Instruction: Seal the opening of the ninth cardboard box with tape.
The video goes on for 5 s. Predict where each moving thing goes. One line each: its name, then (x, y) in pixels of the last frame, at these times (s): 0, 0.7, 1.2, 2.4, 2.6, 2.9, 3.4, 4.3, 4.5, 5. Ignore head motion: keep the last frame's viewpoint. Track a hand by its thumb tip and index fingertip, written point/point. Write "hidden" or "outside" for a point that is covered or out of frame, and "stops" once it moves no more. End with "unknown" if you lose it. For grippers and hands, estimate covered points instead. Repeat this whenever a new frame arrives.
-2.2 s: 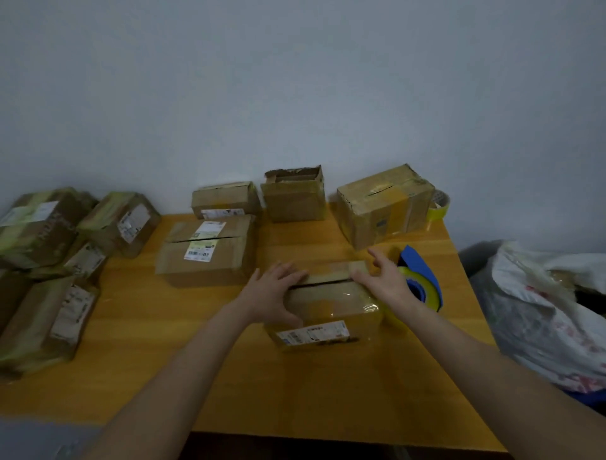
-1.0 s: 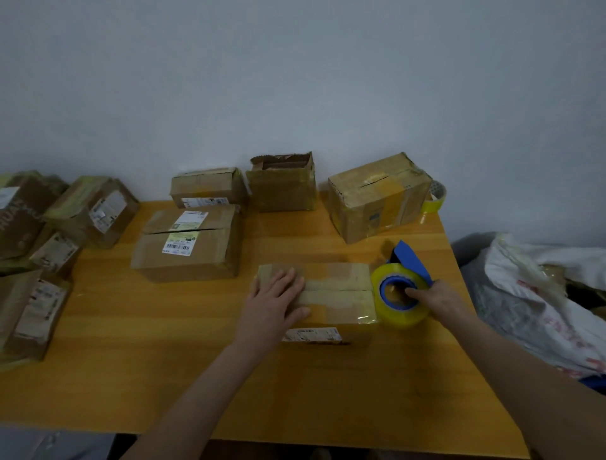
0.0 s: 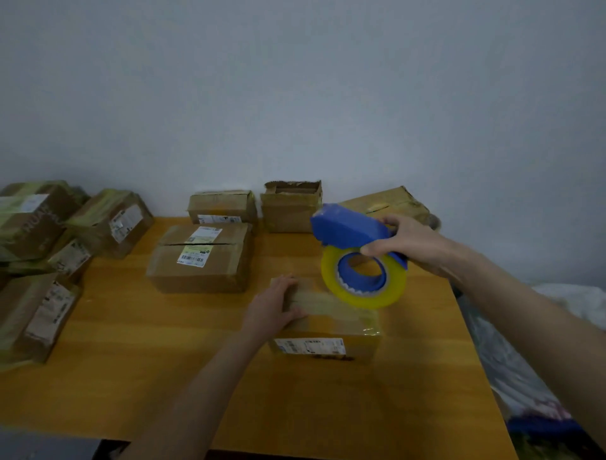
blue tape dispenser with yellowish tape roll: (361, 256) (337, 273) (335, 273) (335, 272) (334, 274) (332, 274) (330, 272) (333, 284) (332, 284) (384, 285)
left hand: (305, 309)/(297, 278) (295, 257)/(305, 278) (301, 278)/(301, 272) (281, 260)/(295, 286) (289, 263)/(298, 289) (288, 268)/(291, 275) (249, 272)/(251, 282) (252, 305)/(244, 291) (297, 327)/(282, 286) (291, 327)/(283, 288)
right hand: (359, 254)/(363, 233) (345, 285)/(334, 254) (343, 283)/(332, 254) (342, 282)/(333, 253) (343, 284)/(331, 254) (338, 286)/(328, 253) (337, 275)/(325, 241) (323, 290)/(315, 251) (324, 288)/(315, 250) (379, 289)/(359, 261)

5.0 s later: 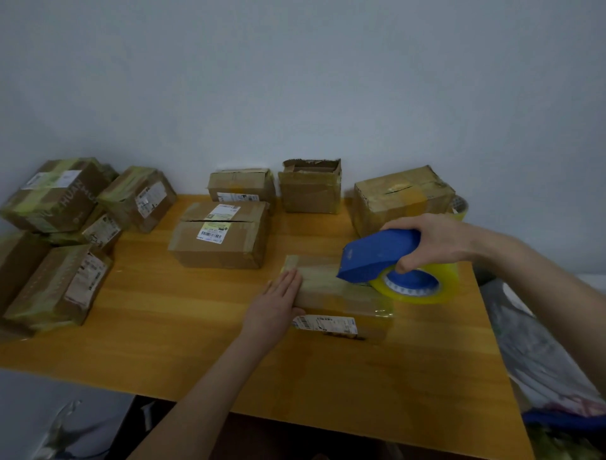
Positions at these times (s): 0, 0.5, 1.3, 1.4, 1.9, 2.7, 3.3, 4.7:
small cardboard box with white side label: (336, 299) (322, 296) (328, 289) (328, 289) (327, 288) (325, 287) (324, 280) (340, 276)
blue tape dispenser with yellowish tape roll: (400, 266) (396, 279) (427, 299) (425, 301) (434, 302) (431, 309) (431, 278) (424, 262)
left hand: (305, 304)/(299, 265) (307, 303)/(307, 259) (331, 310)/(329, 262) (343, 317)/(340, 265) (368, 319)/(364, 273) (368, 320)/(375, 277) (373, 298)/(366, 260) (348, 255)/(342, 243)
right hand: (394, 271)/(376, 242) (383, 284)/(382, 250) (434, 315)/(420, 275) (430, 320)/(414, 274) (443, 324)/(425, 279) (420, 314)/(411, 291) (422, 270)/(432, 255) (443, 277)/(420, 238)

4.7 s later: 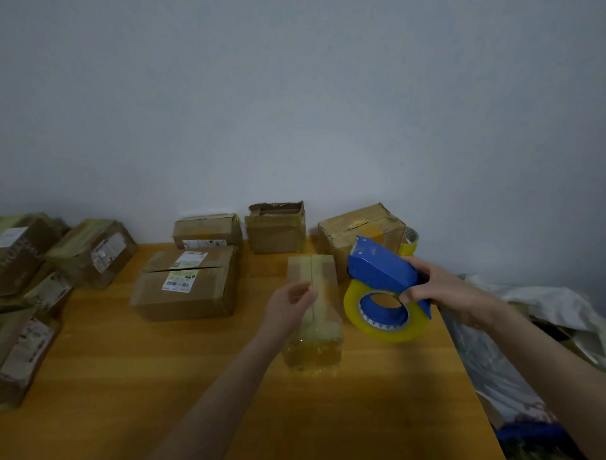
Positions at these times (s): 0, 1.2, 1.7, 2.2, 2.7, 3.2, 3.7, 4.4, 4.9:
blue tape dispenser with yellowish tape roll: (385, 291) (376, 297) (375, 295) (377, 296) (372, 300) (370, 302) (370, 304) (366, 315) (366, 321)
left hand: (318, 292)/(311, 281) (322, 281)/(322, 284) (333, 281)/(339, 287) (337, 285)/(342, 284) (325, 284)/(329, 283) (318, 280)/(324, 276) (318, 305)/(322, 299) (309, 308)/(310, 307) (307, 309)/(307, 312)
right hand: (403, 304)/(380, 269) (394, 311)/(368, 276) (391, 309)/(365, 275) (397, 306)/(367, 274) (390, 308)/(363, 277) (385, 311)/(360, 280) (381, 317)/(359, 284) (370, 325)/(359, 287) (377, 341)/(354, 292)

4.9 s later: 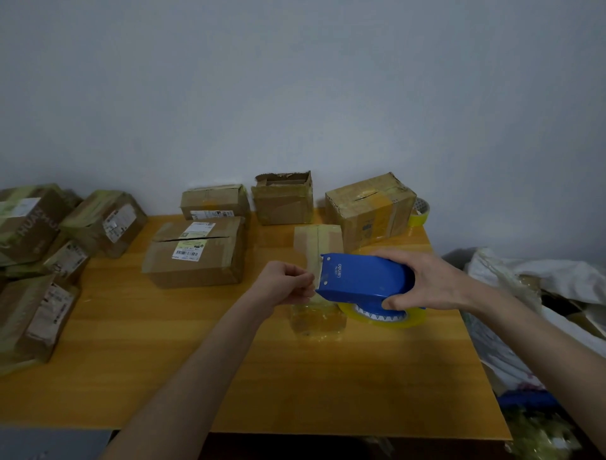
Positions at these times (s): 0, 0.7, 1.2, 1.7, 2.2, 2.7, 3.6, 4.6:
blue tape dispenser with yellowish tape roll: (371, 286) (396, 297) (402, 301) (388, 306) (393, 310) (416, 311) (407, 306) (396, 314)
left hand: (312, 276)/(312, 279) (280, 286)/(279, 289) (273, 298)/(271, 301) (281, 300)/(275, 302) (341, 322)/(338, 285) (336, 330)/(337, 288) (341, 333)/(335, 290) (321, 301)/(308, 268)
right hand: (382, 305)/(360, 258) (405, 311)/(387, 270) (411, 311)/(391, 276) (396, 319)/(375, 285) (393, 323)/(374, 278) (425, 327)/(398, 280) (391, 307)/(386, 280) (394, 279)/(401, 269)

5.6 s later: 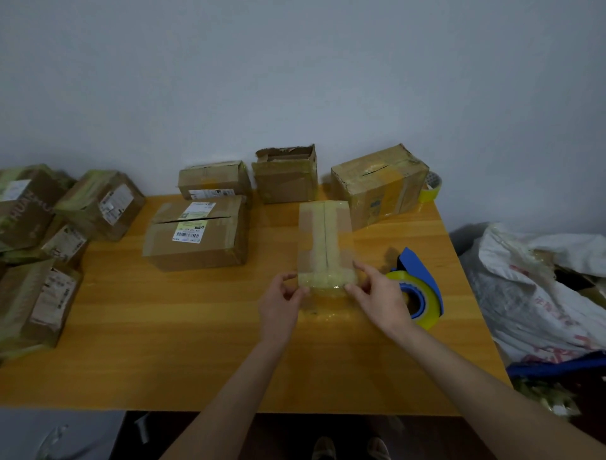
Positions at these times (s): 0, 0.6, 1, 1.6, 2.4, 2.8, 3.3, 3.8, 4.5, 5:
small cardboard box with white side label: (326, 256) (325, 253) (325, 253) (306, 255) (322, 258) (322, 256) (320, 257) (320, 260) (316, 269) (316, 269)
blue tape dispenser with yellowish tape roll: (414, 291) (414, 291) (414, 291) (414, 291) (414, 291) (407, 293) (404, 286) (406, 291) (393, 244) (368, 259)
left hand: (307, 286)/(298, 274) (323, 288)/(294, 250) (307, 289)/(292, 253) (305, 288)/(307, 245) (348, 291)/(330, 247) (329, 297)/(328, 251) (330, 303)/(329, 256) (330, 304)/(327, 256) (325, 211)/(337, 229) (306, 242)/(310, 247)
right hand: (346, 281)/(356, 255) (325, 283)/(343, 255) (344, 286)/(342, 256) (357, 265)/(354, 258) (346, 267)/(353, 250) (407, 301)/(428, 300) (399, 291)/(411, 259) (397, 303)/(411, 277) (406, 262)/(390, 217) (371, 274)/(358, 224)

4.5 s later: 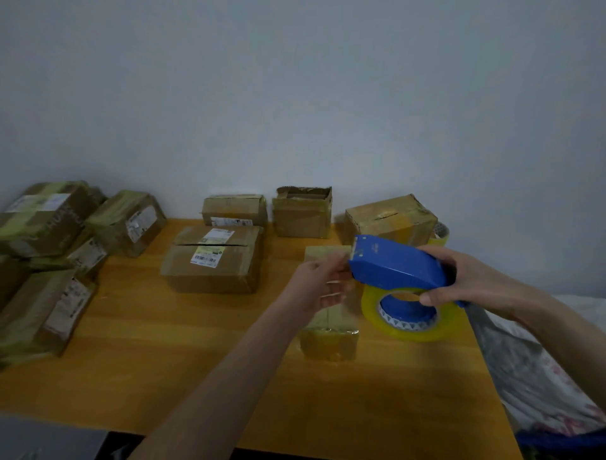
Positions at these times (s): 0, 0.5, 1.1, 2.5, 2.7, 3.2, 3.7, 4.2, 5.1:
small cardboard box with white side label: (329, 304) (329, 304) (329, 304) (321, 291) (323, 292) (325, 290) (326, 290) (326, 293) (318, 292)
blue tape dispenser with yellowish tape roll: (406, 287) (382, 299) (417, 320) (388, 335) (400, 338) (412, 340) (398, 338) (414, 333) (391, 339)
left hand: (342, 251)/(352, 268) (321, 277)/(325, 283) (266, 307)/(265, 313) (333, 333)/(341, 301) (331, 340)/(339, 305) (331, 343)/(340, 306) (332, 341)/(340, 305) (343, 342)/(344, 305) (346, 342)/(332, 302)
right hand: (416, 305)/(402, 262) (382, 314)/(371, 266) (420, 335)/(401, 296) (390, 351)/(375, 305) (400, 353)/(382, 300) (420, 358)/(392, 304) (391, 347)/(366, 308) (395, 333)/(386, 301) (389, 307)/(394, 293)

